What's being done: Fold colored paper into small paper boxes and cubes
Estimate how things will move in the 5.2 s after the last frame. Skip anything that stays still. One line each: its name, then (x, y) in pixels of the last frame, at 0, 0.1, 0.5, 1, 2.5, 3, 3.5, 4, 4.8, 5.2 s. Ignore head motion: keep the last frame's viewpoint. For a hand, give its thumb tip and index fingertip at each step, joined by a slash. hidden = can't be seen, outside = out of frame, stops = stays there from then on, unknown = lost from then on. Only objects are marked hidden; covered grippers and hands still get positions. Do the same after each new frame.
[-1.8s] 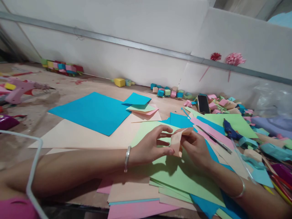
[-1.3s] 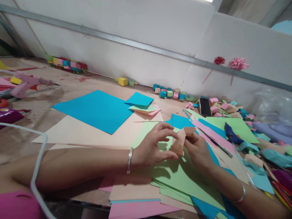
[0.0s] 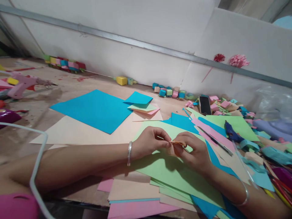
peach origami paper box: (174, 148) (175, 148) (176, 146) (177, 146) (175, 140) (176, 144) (175, 135) (172, 130) (176, 138) (177, 140)
left hand: (173, 146)/(171, 143) (175, 145)/(173, 143) (176, 140)/(175, 143) (176, 142)/(175, 141) (170, 135)/(171, 135) (169, 139)/(170, 139) (170, 131)/(171, 130) (167, 126)/(169, 127) (172, 133)/(171, 134) (173, 136)/(172, 137)
right hand: (176, 145)/(173, 145) (178, 144)/(173, 144) (179, 144)/(177, 145) (179, 146)/(179, 144) (183, 139)/(177, 137) (184, 143)/(181, 135) (186, 136)/(184, 135) (184, 134)/(181, 134) (185, 138)/(182, 135) (183, 139)/(180, 136)

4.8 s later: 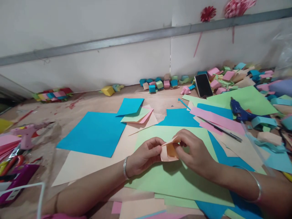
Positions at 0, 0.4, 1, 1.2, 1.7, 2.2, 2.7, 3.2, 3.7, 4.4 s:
peach origami paper box: (169, 151) (171, 154) (175, 164) (173, 164) (170, 161) (172, 164) (167, 158) (168, 162) (172, 168) (172, 168)
left hand: (163, 148)/(164, 147) (165, 152)/(166, 150) (165, 158)/(169, 153) (164, 158)/(168, 154) (164, 156)/(168, 154) (163, 156)/(169, 155) (160, 150)/(165, 150) (163, 153)/(170, 151) (169, 158)/(173, 160) (169, 159)/(173, 157)
right hand: (179, 146)/(175, 147) (178, 149)/(172, 149) (175, 156)/(174, 157) (175, 155)/(172, 156) (175, 153)/(171, 153) (178, 153)/(178, 161) (182, 153)/(170, 153) (177, 151)/(172, 154) (178, 156)/(180, 163) (176, 155)/(170, 157)

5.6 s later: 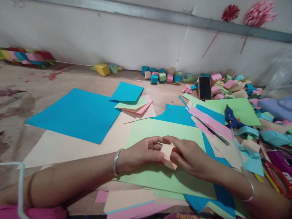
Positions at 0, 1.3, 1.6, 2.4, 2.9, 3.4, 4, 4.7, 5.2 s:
peach origami paper box: (168, 156) (163, 144) (165, 146) (162, 149) (163, 151) (163, 151) (162, 153) (159, 144) (161, 93)
left hand: (167, 158)/(172, 145) (154, 129)/(162, 143) (165, 161)/(165, 151) (158, 151)/(156, 159) (162, 153)/(155, 160) (166, 159)/(159, 155) (161, 145)/(158, 149) (158, 136)/(156, 141) (157, 90)/(157, 93)
right hand: (174, 151)/(162, 140) (176, 143)/(173, 148) (172, 146)/(172, 150) (168, 151)/(172, 159) (167, 153)/(172, 161) (174, 144)/(169, 141) (171, 147)/(172, 149) (169, 147)/(170, 149) (169, 148)/(170, 149)

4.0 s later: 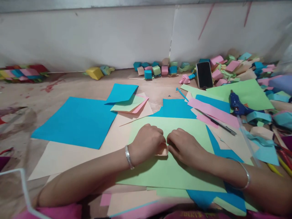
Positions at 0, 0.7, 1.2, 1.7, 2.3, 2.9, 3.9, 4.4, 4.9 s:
peach origami paper box: (162, 151) (158, 143) (155, 89) (154, 91) stops
small light green paper square: (129, 105) (129, 105) (129, 105) (129, 105) (127, 100) (151, 141) (158, 154) (157, 151) (154, 151)
left hand: (160, 144)/(157, 148) (156, 135)/(155, 140) (150, 86)/(151, 89) (145, 86)/(144, 84) (117, 95)/(119, 100) (144, 163)/(151, 160) (142, 142)/(142, 131) (139, 143)/(141, 137) (140, 150)/(145, 136)
right hand: (171, 144)/(172, 147) (169, 145)/(171, 146) (169, 145)/(170, 146) (169, 146)/(171, 147) (170, 146)/(171, 149) (182, 130)/(171, 123) (170, 157)/(163, 157) (168, 155)/(162, 154) (168, 153)/(164, 154)

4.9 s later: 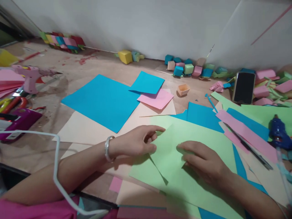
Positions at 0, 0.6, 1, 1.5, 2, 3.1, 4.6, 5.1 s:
small light green paper square: (170, 152) (166, 184) (168, 157) (168, 157) (171, 159) (189, 156) (186, 151) (184, 150)
left hand: (161, 148)/(166, 135) (165, 149)/(172, 142) (170, 160)/(172, 160) (171, 145)/(173, 159) (173, 156)/(160, 164) (170, 157)/(168, 164) (177, 155)/(188, 153) (176, 167)/(184, 161)
right hand: (188, 161)/(183, 160) (194, 218)/(179, 201) (188, 161)/(186, 162) (191, 158)/(188, 162) (187, 160)/(188, 156) (201, 143)/(202, 149) (192, 138)/(191, 144) (193, 138)/(193, 145)

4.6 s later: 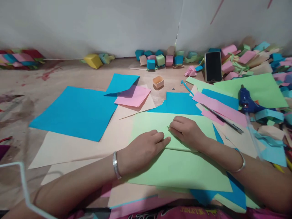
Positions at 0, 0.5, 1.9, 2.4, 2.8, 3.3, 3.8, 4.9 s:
small light green paper square: (171, 140) (169, 140) (172, 139) (175, 137) (175, 137) (171, 138) (171, 135) (165, 132)
left hand: (160, 147)/(171, 141) (160, 157)/(167, 150) (166, 157)/(174, 151) (179, 157)/(187, 151) (184, 161)/(197, 153) (171, 169)/(178, 152) (176, 166)/(183, 149) (151, 130)/(154, 134)
right hand: (172, 126)/(173, 132) (174, 126)/(176, 133) (174, 125)/(175, 132) (170, 125)/(174, 131) (170, 125)/(173, 131) (172, 126)/(174, 132) (172, 125)/(172, 129) (173, 142)/(168, 129)

